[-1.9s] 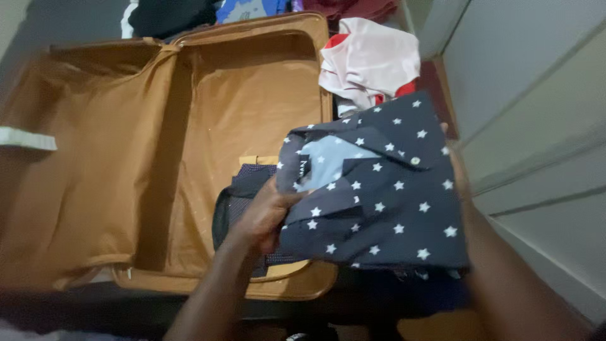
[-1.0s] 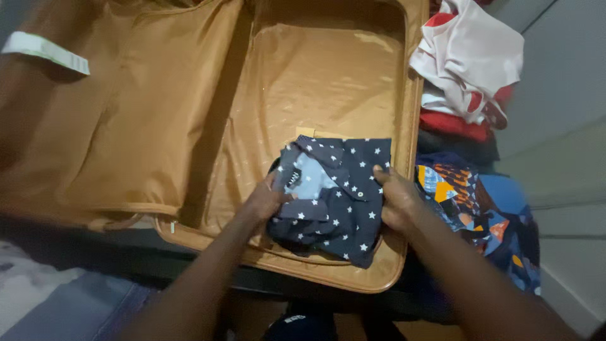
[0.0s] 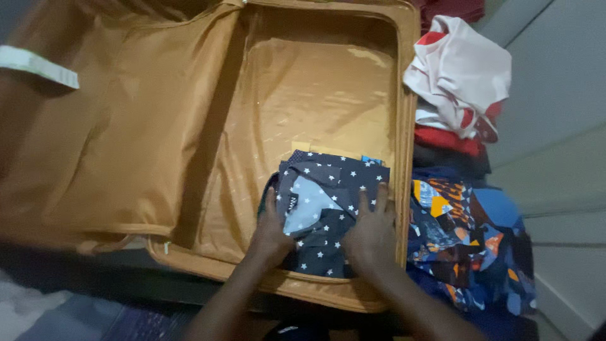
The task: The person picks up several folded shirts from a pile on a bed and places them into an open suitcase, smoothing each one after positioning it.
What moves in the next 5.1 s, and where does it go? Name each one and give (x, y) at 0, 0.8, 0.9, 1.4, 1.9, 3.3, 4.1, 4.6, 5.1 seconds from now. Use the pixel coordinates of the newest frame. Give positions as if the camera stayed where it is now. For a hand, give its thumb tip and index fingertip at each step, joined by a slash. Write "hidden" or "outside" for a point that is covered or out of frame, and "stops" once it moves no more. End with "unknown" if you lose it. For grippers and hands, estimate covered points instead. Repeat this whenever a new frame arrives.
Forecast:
dark shirt with white stars: (329, 214) (328, 214) (328, 214) (326, 208) (321, 193) stops
blue and orange patterned shirt: (469, 242) (469, 242) (469, 242) (469, 242) (495, 219) (533, 213) (522, 204) (541, 207) (572, 201)
left hand: (305, 241)/(276, 188) (318, 272)/(325, 228) (321, 273)/(325, 226) (326, 261)/(324, 222) (455, 230)/(455, 221) (487, 210)/(479, 178) (547, 228)/(561, 187) (595, 244)/outside outside
right hand: (350, 236)/(366, 188) (342, 256)/(345, 216) (345, 245)/(356, 204) (346, 199)/(369, 180) (514, 193)/(503, 187) (558, 202)/(531, 195) (598, 192)/(555, 187) (572, 174)/(548, 165) (581, 185)/(558, 176)

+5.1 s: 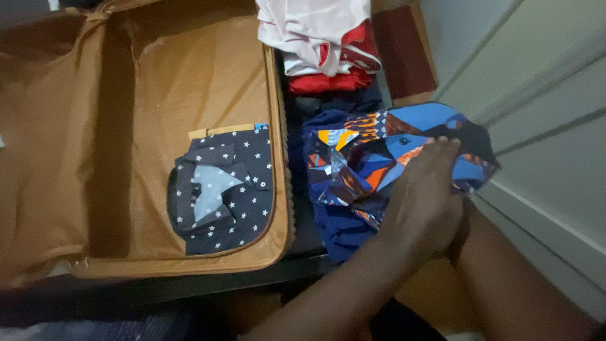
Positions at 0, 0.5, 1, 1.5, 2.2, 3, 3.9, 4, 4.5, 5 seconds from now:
blue and orange patterned shirt: (398, 161) (430, 173) (409, 166) (331, 178) (252, 192) (244, 198) (231, 198) (228, 196) (223, 199) (219, 197)
left hand: (450, 186)/(454, 139) (394, 182)/(360, 143) (318, 167)/(285, 153) (241, 187)/(244, 164) (204, 199)/(191, 161) (209, 210)/(189, 172) (263, 213)/(253, 170) (269, 226)/(265, 175) (281, 236)/(278, 187) (281, 193)/(280, 159)
right hand: (441, 141)/(422, 136) (494, 139)/(470, 131) (472, 136)/(446, 130) (371, 145)/(349, 148) (273, 151)/(259, 160) (257, 226)/(280, 167) (255, 219)/(270, 189) (258, 223)/(272, 193) (248, 227)/(257, 204) (248, 221)/(255, 204)

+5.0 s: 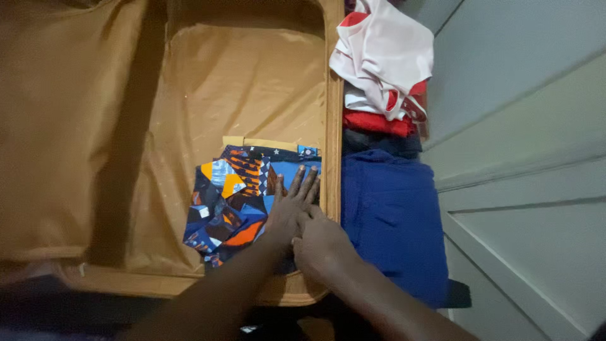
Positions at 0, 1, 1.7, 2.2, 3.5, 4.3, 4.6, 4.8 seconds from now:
left hand: (314, 213)/(318, 178) (338, 216)/(340, 206) (372, 196)/(361, 172) (391, 227)/(344, 196) (361, 56)/(338, 51) outside outside outside
right hand: (295, 243)/(300, 224) (412, 219)/(397, 209) (452, 184)/(430, 183) (458, 112)/(436, 111) (374, 35)/(361, 40) outside outside outside

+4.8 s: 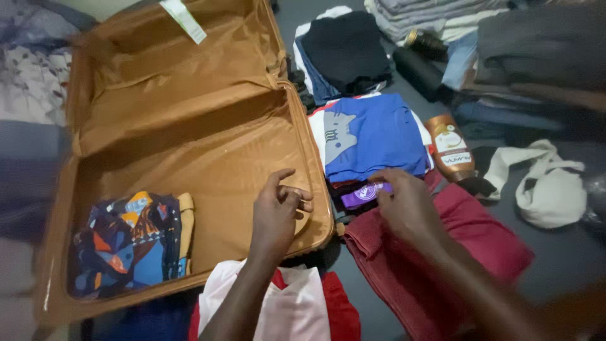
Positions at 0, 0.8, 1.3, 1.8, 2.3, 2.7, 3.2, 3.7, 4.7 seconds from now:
blue T-shirt with gray cat print: (374, 137) (374, 137) (375, 137) (362, 107) (369, 117) (383, 121) (390, 136) (362, 148) (251, 203)
left hand: (295, 191)/(295, 173) (303, 175)/(311, 164) (312, 176)/(317, 167) (337, 105)/(355, 119) (357, 104)/(360, 101) (368, 111)/(384, 103) (341, 132)/(359, 126) (288, 133)/(298, 122) (212, 195)/(221, 183)
right hand: (381, 189)/(373, 175) (342, 194)/(341, 157) (342, 167)/(341, 157) (363, 124)/(358, 121) (400, 181)/(392, 183) (383, 117)/(365, 109) (391, 100)/(364, 87) (378, 112)/(350, 102) (310, 146)/(282, 165)

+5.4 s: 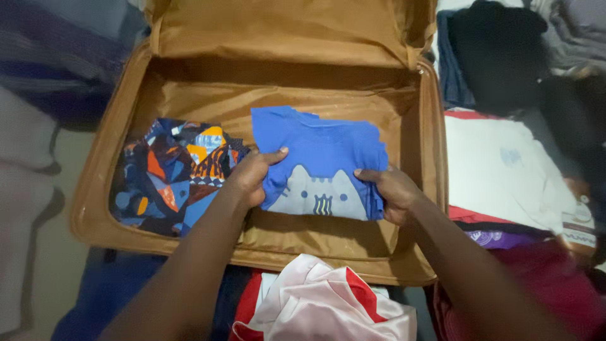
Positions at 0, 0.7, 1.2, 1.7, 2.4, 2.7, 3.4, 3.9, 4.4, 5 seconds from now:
blue T-shirt with gray cat print: (320, 166) (308, 201) (308, 208) (307, 205) (307, 203) (305, 204) (308, 206) stops
white T-shirt with blue neck label: (497, 170) (497, 170) (497, 170) (497, 170) (497, 170) (497, 170) (497, 170) (497, 170) (497, 170) (570, 182)
left hand: (288, 151)/(295, 146) (285, 220)/(271, 190) (274, 236)/(263, 211) (271, 187)/(258, 166) (265, 222)/(248, 182) (261, 221)/(247, 187) (292, 238)/(297, 223) (370, 216)/(377, 207) (447, 198)/(452, 188) (476, 199)/(474, 187)
right hand: (357, 172)/(348, 170) (340, 226)/(340, 223) (343, 245)/(349, 236) (341, 229)/(347, 230) (343, 243)/(341, 233) (343, 241)/(348, 230) (337, 245)/(341, 239) (473, 210)/(462, 202) (445, 218)/(459, 183) (445, 195)/(447, 184)

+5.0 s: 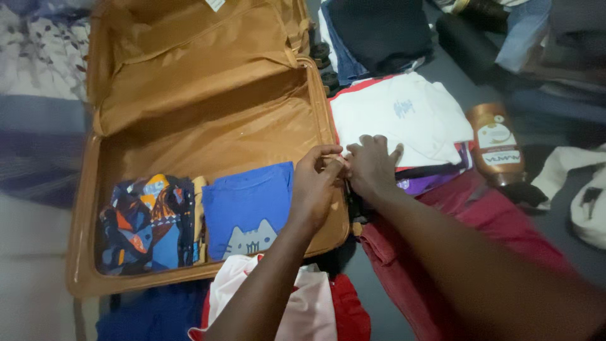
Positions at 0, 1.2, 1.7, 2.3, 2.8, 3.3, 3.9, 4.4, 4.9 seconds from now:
white T-shirt with blue neck label: (400, 120) (402, 116) (425, 128) (416, 154) (354, 184) (295, 195) (248, 173) (252, 192) (262, 200)
left hand: (339, 161)/(341, 151) (373, 112)/(379, 108) (384, 126)/(396, 123) (350, 129)/(368, 137) (304, 169)/(315, 153) (241, 193)/(255, 179) (208, 176)/(206, 167) (227, 224)/(222, 225) (238, 237)/(228, 233)
right hand: (348, 163)/(351, 153) (436, 149)/(401, 165) (445, 139)/(434, 123) (458, 151)/(428, 135) (379, 172)/(358, 161) (295, 186)/(289, 171) (263, 170)/(264, 167) (265, 212)/(273, 202) (273, 225)/(291, 218)

